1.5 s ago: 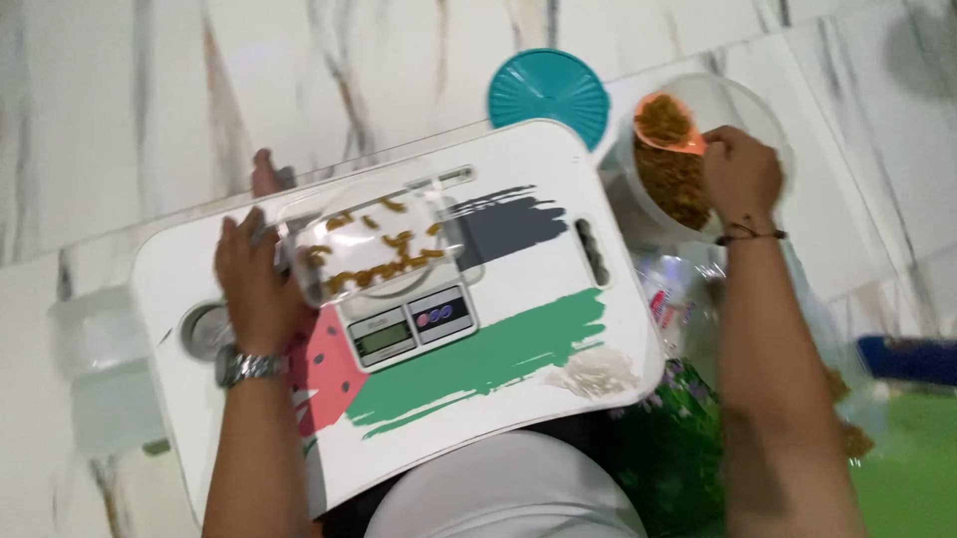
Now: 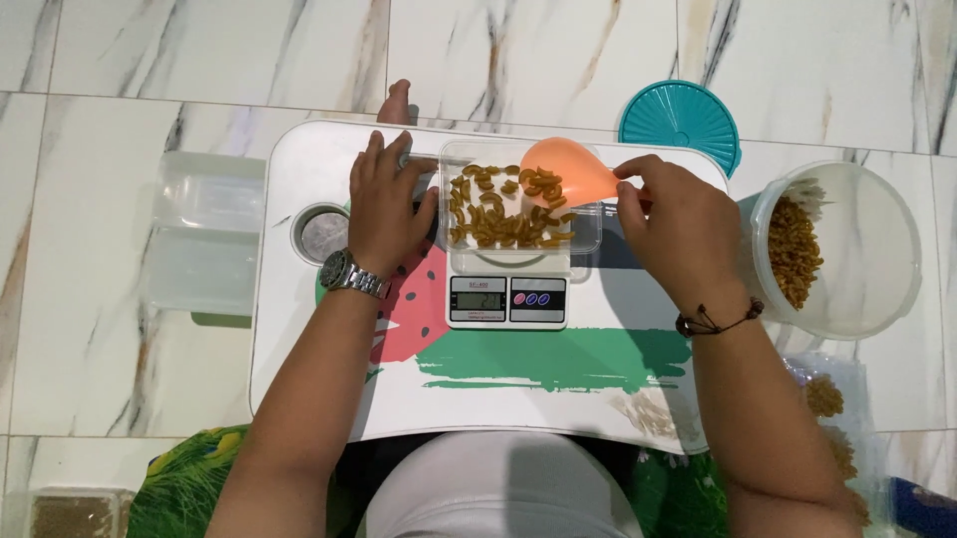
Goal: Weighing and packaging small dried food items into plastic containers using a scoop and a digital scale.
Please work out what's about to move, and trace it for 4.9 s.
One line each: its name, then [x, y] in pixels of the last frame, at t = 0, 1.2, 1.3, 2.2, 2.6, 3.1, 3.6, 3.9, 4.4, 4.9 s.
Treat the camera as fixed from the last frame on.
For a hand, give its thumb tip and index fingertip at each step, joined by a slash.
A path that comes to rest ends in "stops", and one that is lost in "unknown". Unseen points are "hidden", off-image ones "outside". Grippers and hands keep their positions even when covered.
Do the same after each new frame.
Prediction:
orange plastic scoop: [571, 172] [780, 141] [833, 161] [769, 238] [789, 226] [806, 214] [650, 156] [569, 150] [565, 155] [584, 153]
left hand: [433, 190]/[431, 168] [434, 193]/[433, 169] [435, 192]/[433, 169] [421, 192]/[407, 164] [422, 193]/[407, 163] [426, 192]/[408, 170] [425, 191]/[422, 165] stops
right hand: [632, 193]/[628, 169] [811, 197]/[816, 174] [854, 224]/[860, 197] [795, 273]/[784, 267] [819, 271]/[803, 258] [842, 264]/[830, 249] [720, 199]/[704, 182] [641, 178]/[628, 153] [629, 182]/[621, 155] [649, 187]/[640, 163]

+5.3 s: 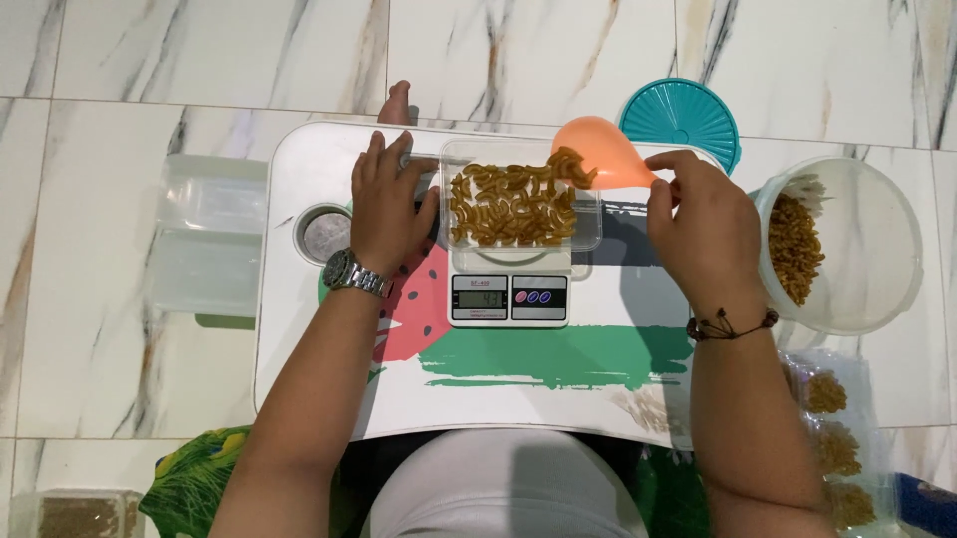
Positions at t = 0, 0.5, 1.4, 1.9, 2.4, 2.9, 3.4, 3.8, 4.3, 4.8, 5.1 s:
orange plastic scoop: [601, 157] [604, 158] [566, 170] [535, 162] [543, 162] [572, 156] [617, 148] [649, 159] [843, 212] [782, 263] [829, 320]
right hand: [669, 187]/[660, 160] [670, 193]/[662, 166] [635, 199]/[624, 172] [595, 190]/[588, 167] [607, 192]/[600, 167] [636, 183]/[626, 158] [679, 183]/[672, 152] [704, 205]/[698, 179] [884, 275]/[872, 244] [787, 258]/[797, 286] [781, 196]/[764, 188]

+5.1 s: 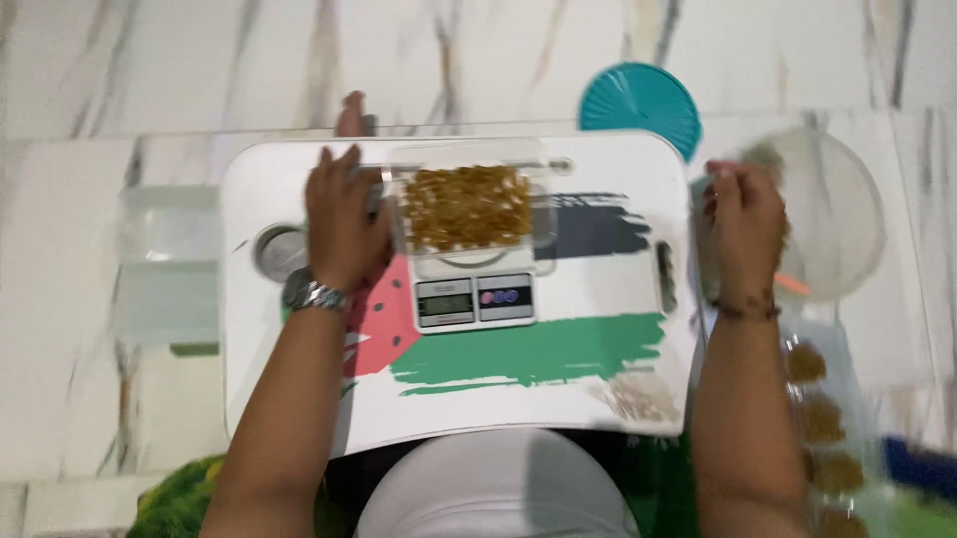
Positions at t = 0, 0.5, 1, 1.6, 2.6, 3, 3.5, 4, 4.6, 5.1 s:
clear rectangular plastic container: [471, 203] [472, 215] [374, 315] [333, 337] [308, 345] [307, 344] [311, 344] [305, 346] [186, 347] [17, 450]
clear rectangular plastic lid: [167, 302] [167, 302] [218, 299] [217, 303] [313, 337] [311, 337] [314, 338] [307, 340] [190, 337] [7, 449]
left hand: [386, 204]/[380, 177] [316, 171]/[303, 144] [145, 296]/[147, 295] [137, 320]/[145, 316] [249, 372]/[235, 356] [249, 368]/[242, 353] [256, 367]/[252, 345] [254, 360]/[252, 338] [291, 369]/[238, 360] [92, 458]/[100, 468]
right hand: [726, 179]/[711, 172] [559, 209]/[553, 189] [463, 282]/[452, 255] [426, 313]/[422, 276] [388, 294]/[392, 271] [389, 291]/[395, 276] [393, 295]/[400, 285] [386, 300]/[399, 289] [338, 329]/[353, 273] [308, 386]/[315, 331]

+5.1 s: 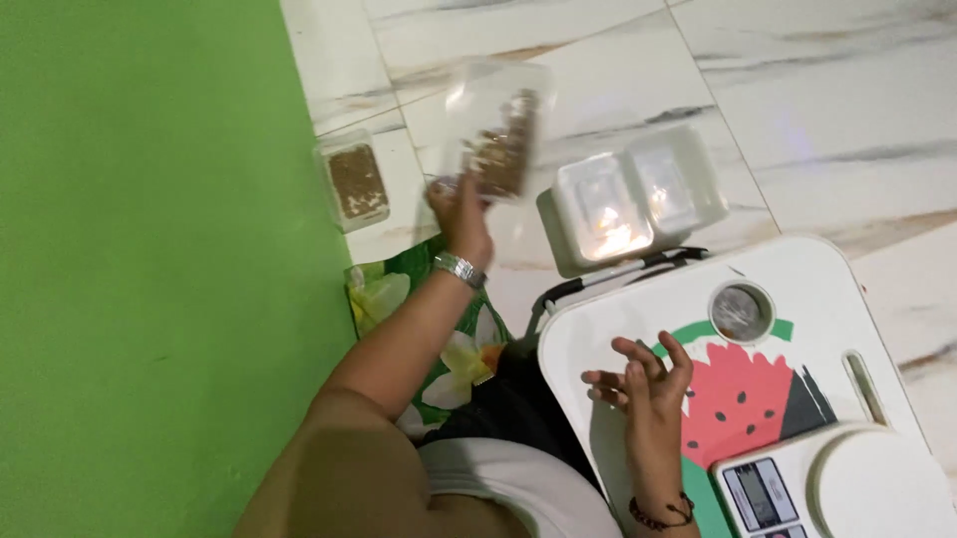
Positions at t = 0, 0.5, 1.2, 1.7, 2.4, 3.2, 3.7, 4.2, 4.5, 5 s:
clear rectangular plastic container: [493, 134] [343, 176] [340, 161] stops
clear rectangular plastic lid: [493, 129] [343, 171] [337, 158] stops
clear rectangular plastic container: [676, 182] [676, 182] [676, 182] [676, 182] [675, 185] [921, 527] [883, 500] stops
left hand: [470, 174]/[447, 174] [337, 207]/[329, 213] [375, 193]/[358, 213] [643, 241]/[630, 230] [674, 203]/[667, 204] [832, 413]/[873, 430] [828, 390]/[872, 385] [814, 376]/[834, 373] [783, 358]/[797, 350] [787, 344]/[794, 332]
right hand: [637, 361]/[663, 336] [635, 355]/[641, 334] [620, 362]/[620, 339] [612, 360]/[608, 337] [614, 359]/[605, 337] outside outside outside outside outside

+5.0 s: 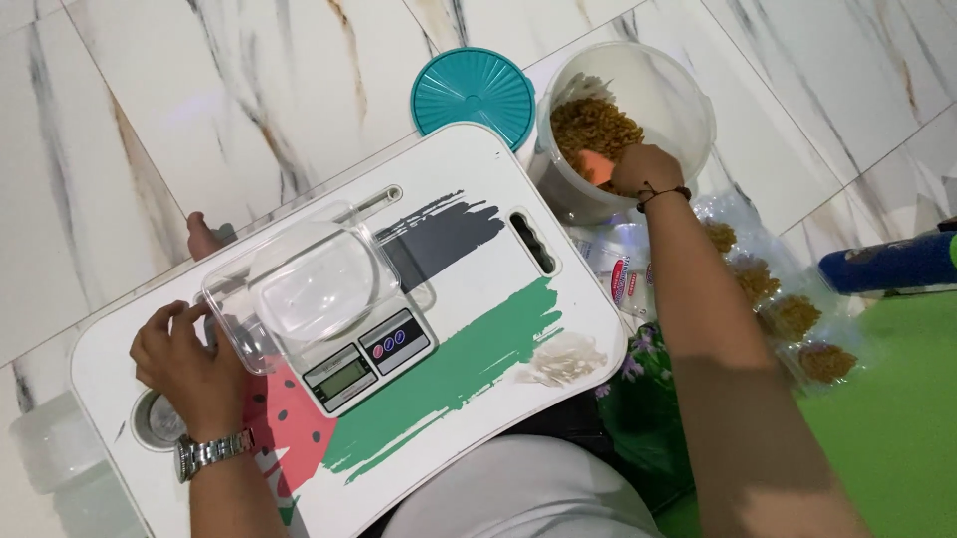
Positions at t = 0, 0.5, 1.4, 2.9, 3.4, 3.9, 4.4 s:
orange plastic scoop: [597, 167] [587, 145] [604, 131] [273, 257] [441, 144] [621, 109] [572, 153]
right hand: [627, 177]/[630, 182] [628, 151]/[623, 157] [646, 139]/[643, 144] [378, 240]/[349, 224] [503, 184]/[500, 153] [651, 145]/[651, 122] [604, 156]/[607, 170]

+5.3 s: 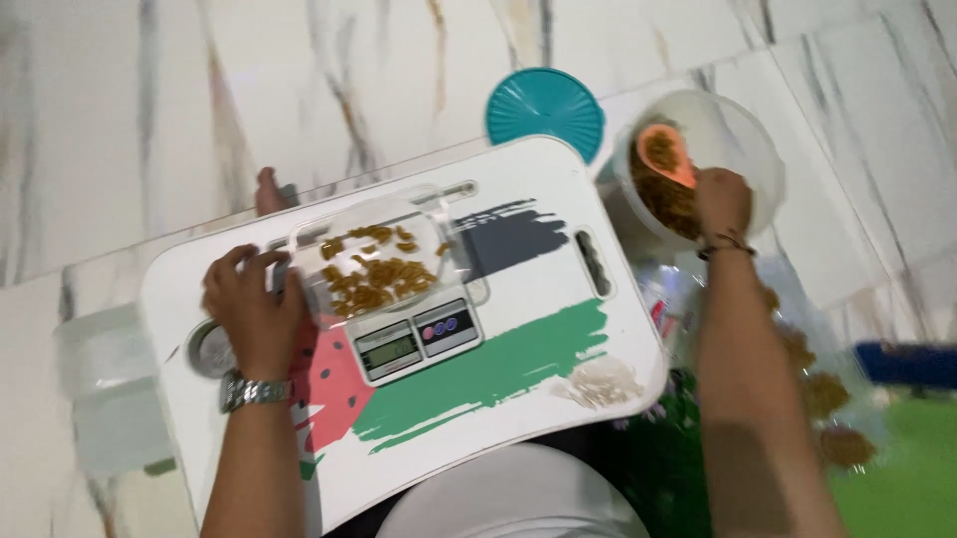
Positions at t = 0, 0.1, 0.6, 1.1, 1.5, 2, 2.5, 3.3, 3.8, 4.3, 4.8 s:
orange plastic scoop: [667, 155] [676, 145] [496, 170] [394, 222] [417, 194] [433, 190] [660, 100] [641, 172] [657, 150] [658, 148] [675, 130]
right hand: [707, 175]/[702, 186] [720, 165]/[710, 170] [580, 181]/[542, 165] [458, 230]/[439, 207] [485, 209]/[456, 182] [504, 211]/[480, 186] [681, 167]/[681, 132] [635, 169]/[658, 188] [686, 173]/[678, 182] [688, 172]/[678, 178] [718, 171]/[705, 158]

